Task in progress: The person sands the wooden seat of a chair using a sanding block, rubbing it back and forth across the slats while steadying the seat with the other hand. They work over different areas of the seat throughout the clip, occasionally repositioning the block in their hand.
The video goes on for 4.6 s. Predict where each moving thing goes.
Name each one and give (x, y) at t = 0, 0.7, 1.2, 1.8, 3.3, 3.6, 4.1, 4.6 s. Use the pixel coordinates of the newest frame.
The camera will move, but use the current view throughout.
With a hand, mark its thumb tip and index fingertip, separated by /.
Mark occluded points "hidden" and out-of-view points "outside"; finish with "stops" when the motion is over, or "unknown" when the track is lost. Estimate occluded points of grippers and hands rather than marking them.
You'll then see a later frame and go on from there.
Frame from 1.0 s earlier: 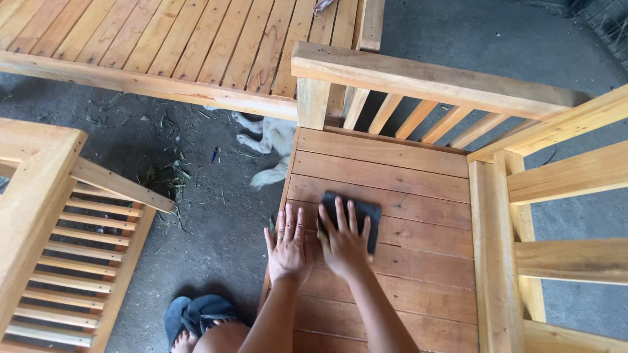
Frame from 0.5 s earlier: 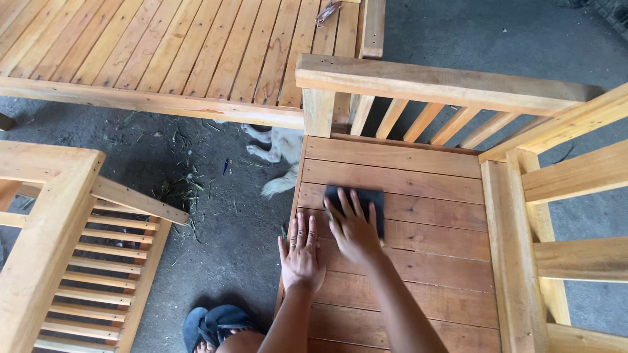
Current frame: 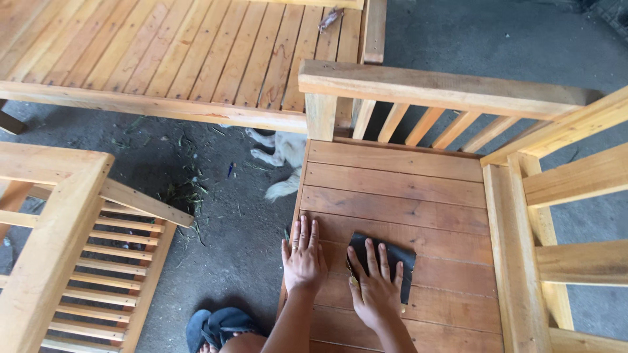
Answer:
dark gray sanding block: (382, 268) (377, 249) (376, 249) (375, 248) (364, 203) (377, 200) (366, 234) (372, 211)
left hand: (318, 246)/(312, 219) (346, 260)/(333, 232) (344, 264)/(335, 236) (341, 272)/(332, 242) (372, 259)/(357, 204) (375, 224)/(364, 180) (375, 255)/(370, 218) (390, 228)/(387, 199)
right hand: (352, 281)/(349, 250) (343, 259)/(346, 223) (342, 258)/(345, 223) (346, 264)/(346, 227) (365, 197)/(353, 190) (420, 199)/(378, 191) (410, 236)/(423, 213) (405, 234)/(422, 207)

